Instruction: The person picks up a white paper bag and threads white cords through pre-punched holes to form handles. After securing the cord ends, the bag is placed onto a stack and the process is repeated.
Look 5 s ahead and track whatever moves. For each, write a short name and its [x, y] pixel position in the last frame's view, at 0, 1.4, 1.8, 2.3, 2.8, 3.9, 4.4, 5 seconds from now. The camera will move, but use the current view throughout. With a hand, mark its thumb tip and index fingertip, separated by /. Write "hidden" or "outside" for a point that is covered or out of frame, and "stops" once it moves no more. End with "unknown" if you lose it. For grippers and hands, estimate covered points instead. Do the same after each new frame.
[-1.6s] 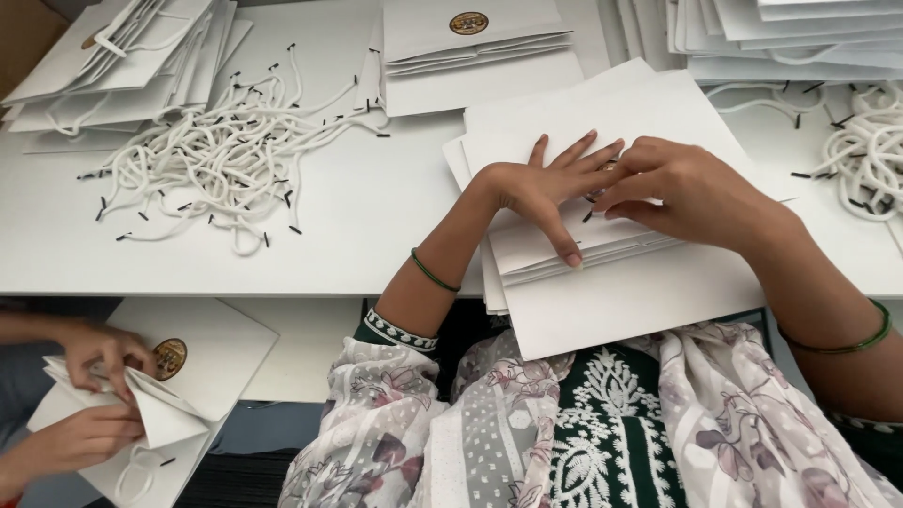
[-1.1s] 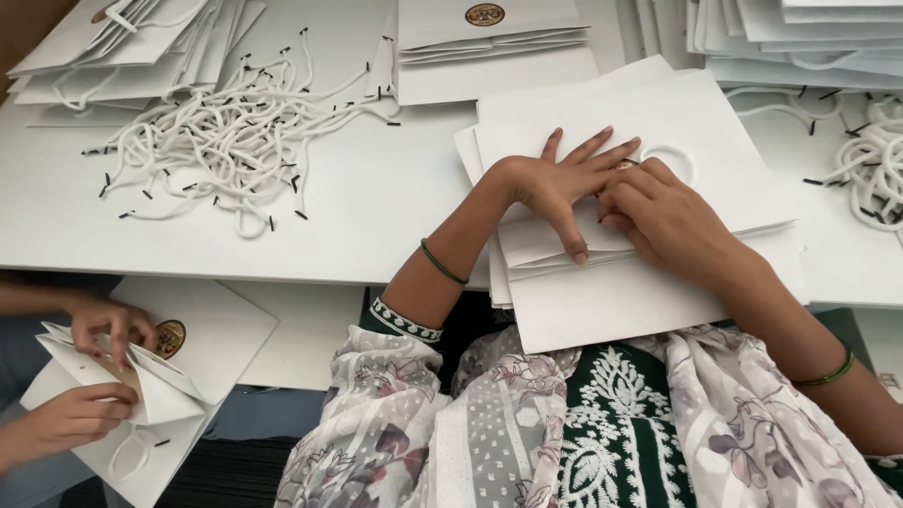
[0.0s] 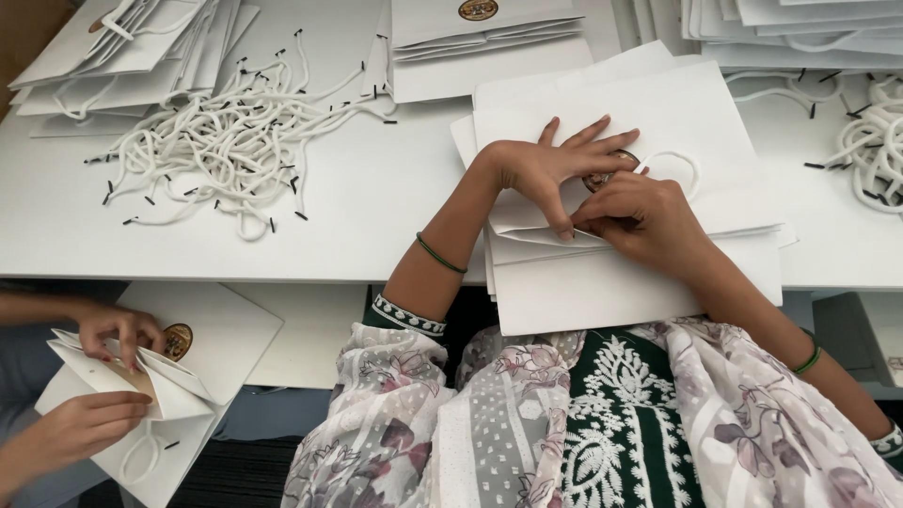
left hand: [552, 248]/[632, 162] [554, 242]/[632, 165] [550, 235]/[630, 166] [552, 236]/[633, 167] [558, 237]/[636, 158] [603, 266]/[665, 190] [607, 256]/[667, 183] [612, 233]/[665, 184]
right hand: [587, 225]/[579, 218] [597, 244]/[584, 236] [578, 235]/[573, 225] [603, 223]/[598, 206] [684, 169]/[688, 151] [711, 230]/[699, 186] [716, 224]/[711, 213] [727, 193]/[705, 186]

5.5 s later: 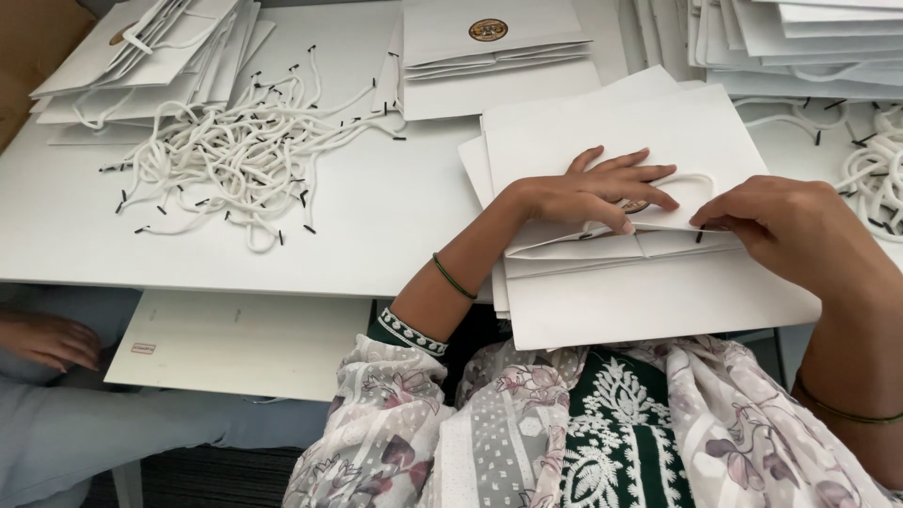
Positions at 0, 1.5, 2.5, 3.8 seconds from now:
white paper bag with round gold logo: [624, 174] [629, 169] [615, 176] [635, 193]
left hand: [625, 239]/[672, 204] [626, 206]/[655, 197] [678, 286]/[714, 174] [678, 188]/[665, 178]
right hand: [734, 222]/[707, 215] [720, 189]/[700, 179] [759, 155]/[761, 165] outside

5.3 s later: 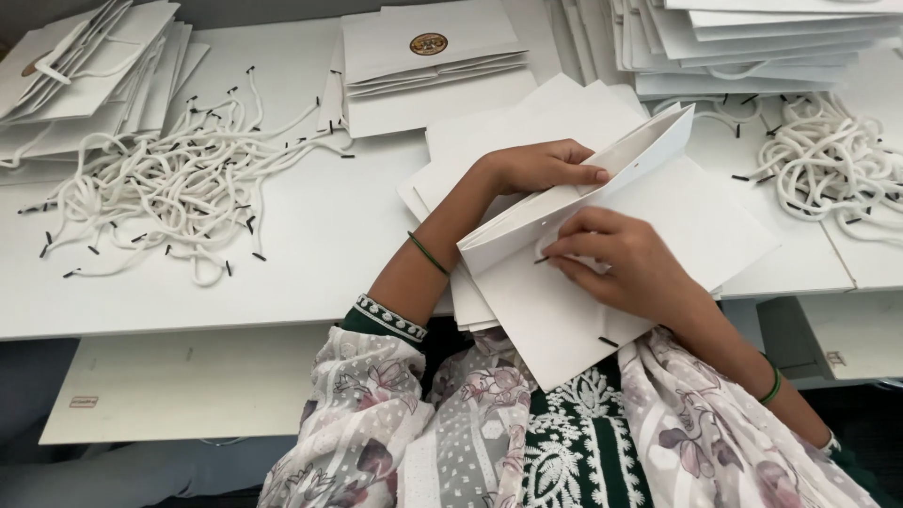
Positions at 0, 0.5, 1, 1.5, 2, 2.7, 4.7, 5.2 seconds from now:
white cord with black tips: [600, 275] [595, 288] [604, 298] [606, 291] [600, 295] [605, 272] hidden hidden
right hand: [556, 266]/[551, 254] [556, 232]/[563, 233] [549, 241]/[547, 215] [560, 245]/[556, 219] [540, 245]/[569, 232] [586, 246]/[586, 261] unknown

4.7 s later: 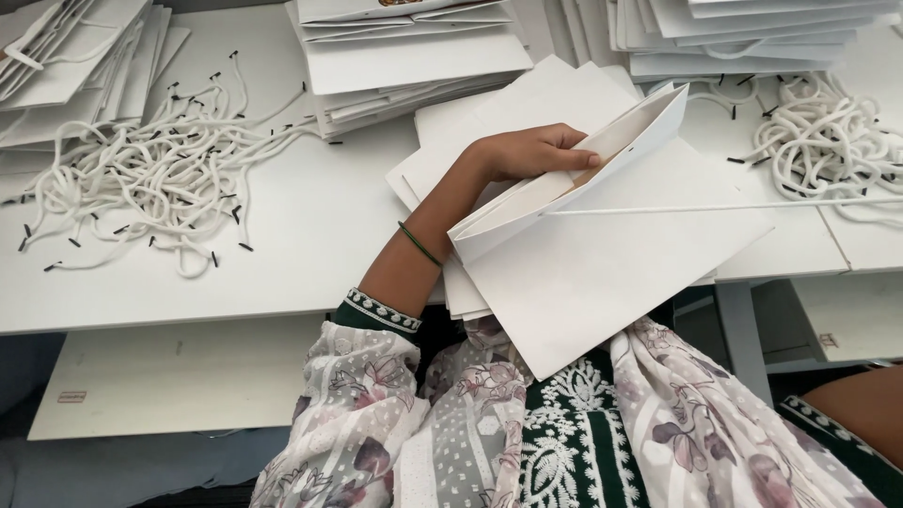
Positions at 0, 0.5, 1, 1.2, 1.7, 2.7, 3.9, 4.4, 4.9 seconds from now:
white cord with black tips: hidden hidden [709, 200] [640, 223] [614, 230] [620, 230] [605, 239] [596, 240] [671, 211]

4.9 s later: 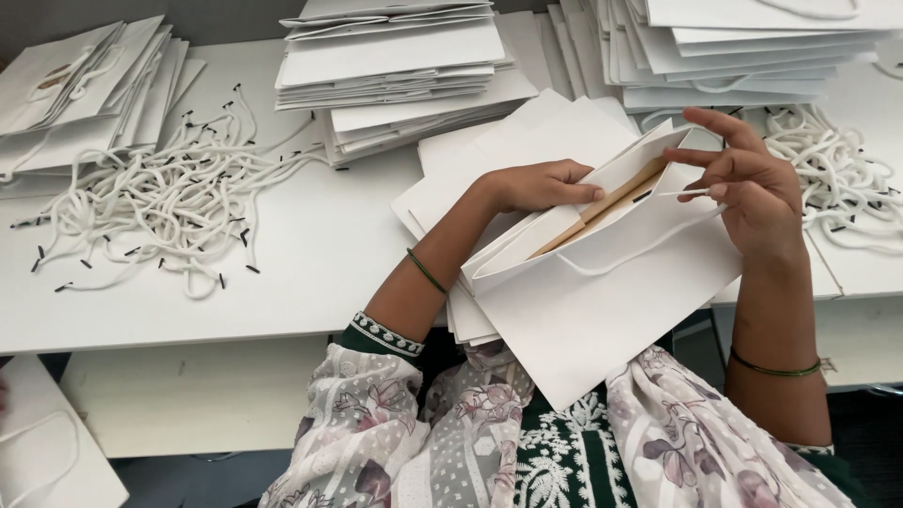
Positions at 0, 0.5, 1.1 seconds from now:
white cord with black tips: hidden [588, 220] [599, 204]
white cord with black tips: [663, 240] [626, 256] [636, 264]
left hand: [603, 195]/[595, 208] [609, 210]/[588, 225] [565, 193]/[601, 151]
right hand: [725, 192]/[706, 195] [723, 159]/[712, 194] [685, 190]/[704, 171]

